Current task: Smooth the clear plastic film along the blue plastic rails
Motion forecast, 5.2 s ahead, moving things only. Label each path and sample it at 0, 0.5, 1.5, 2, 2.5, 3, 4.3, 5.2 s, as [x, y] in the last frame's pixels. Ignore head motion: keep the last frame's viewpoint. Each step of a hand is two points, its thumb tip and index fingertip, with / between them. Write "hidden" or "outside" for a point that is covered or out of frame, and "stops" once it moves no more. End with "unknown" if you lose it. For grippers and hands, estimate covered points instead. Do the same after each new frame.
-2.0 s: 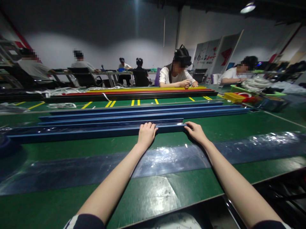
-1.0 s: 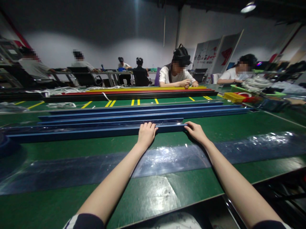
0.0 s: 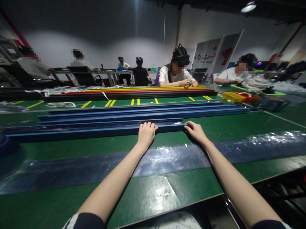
right hand: [185, 126]/[184, 126] [185, 126]/[183, 126] [185, 126]/[183, 126] [185, 126]/[184, 126] [185, 126]/[183, 126] [185, 126]/[183, 126] [167, 127]/[165, 126] [178, 127]/[177, 129]

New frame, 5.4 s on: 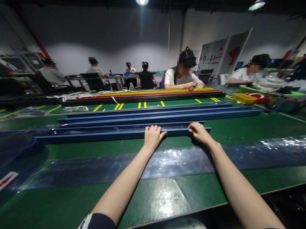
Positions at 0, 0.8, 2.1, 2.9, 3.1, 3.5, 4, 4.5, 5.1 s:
long blue plastic channel rail: [105, 134] [108, 135] [108, 135] [113, 134] stops
right hand: [190, 130]/[188, 131] [180, 131]/[181, 131] [181, 131]/[182, 131] [192, 131]/[191, 132] [194, 131]/[192, 132] [192, 131]/[192, 131] [186, 131]/[187, 132] [185, 131]/[187, 131] [180, 131]/[180, 132]

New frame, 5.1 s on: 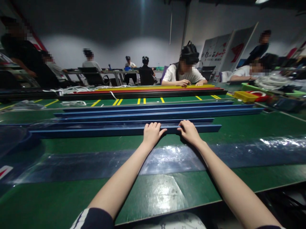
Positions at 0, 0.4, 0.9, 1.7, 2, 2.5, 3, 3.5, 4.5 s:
long blue plastic channel rail: [112, 130] [116, 129] [120, 129] [120, 129] [120, 129] [120, 129] [129, 128] stops
right hand: [179, 128]/[179, 129] [186, 127]/[185, 128] [191, 127]/[192, 128] [191, 127]/[191, 128] [183, 128]/[184, 127] [176, 128]/[176, 128] [189, 128]/[188, 129] stops

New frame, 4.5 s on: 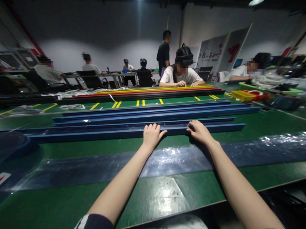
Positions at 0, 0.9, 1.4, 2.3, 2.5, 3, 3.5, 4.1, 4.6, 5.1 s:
long blue plastic channel rail: [130, 131] [130, 131] [130, 131] [130, 131] [130, 131] [130, 131] [130, 130] [130, 131] [141, 130] [143, 130]
right hand: [188, 129]/[188, 129] [188, 129]/[188, 129] [188, 129]/[188, 129] [188, 129]/[187, 129] [184, 130]/[185, 129] [176, 130]/[177, 129] [176, 129]/[177, 129] [177, 129]/[176, 129] [192, 128]/[191, 129] [188, 129]/[189, 128]

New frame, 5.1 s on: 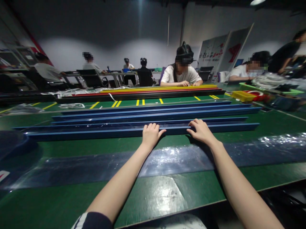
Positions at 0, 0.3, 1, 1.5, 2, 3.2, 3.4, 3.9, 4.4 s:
long blue plastic channel rail: [142, 130] [142, 130] [142, 130] [145, 130] [150, 130] stops
right hand: [188, 129]/[189, 128] [180, 130]/[181, 129] [180, 128]/[182, 130] [185, 129]/[187, 130] [191, 128]/[193, 129] [190, 128]/[193, 129] [191, 128]/[193, 129] [190, 129]/[191, 129] [180, 129]/[182, 130]

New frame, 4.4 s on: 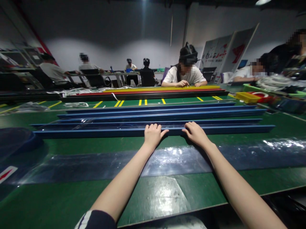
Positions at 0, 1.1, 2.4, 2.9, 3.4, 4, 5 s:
right hand: [183, 130]/[184, 130] [173, 132]/[174, 129] stops

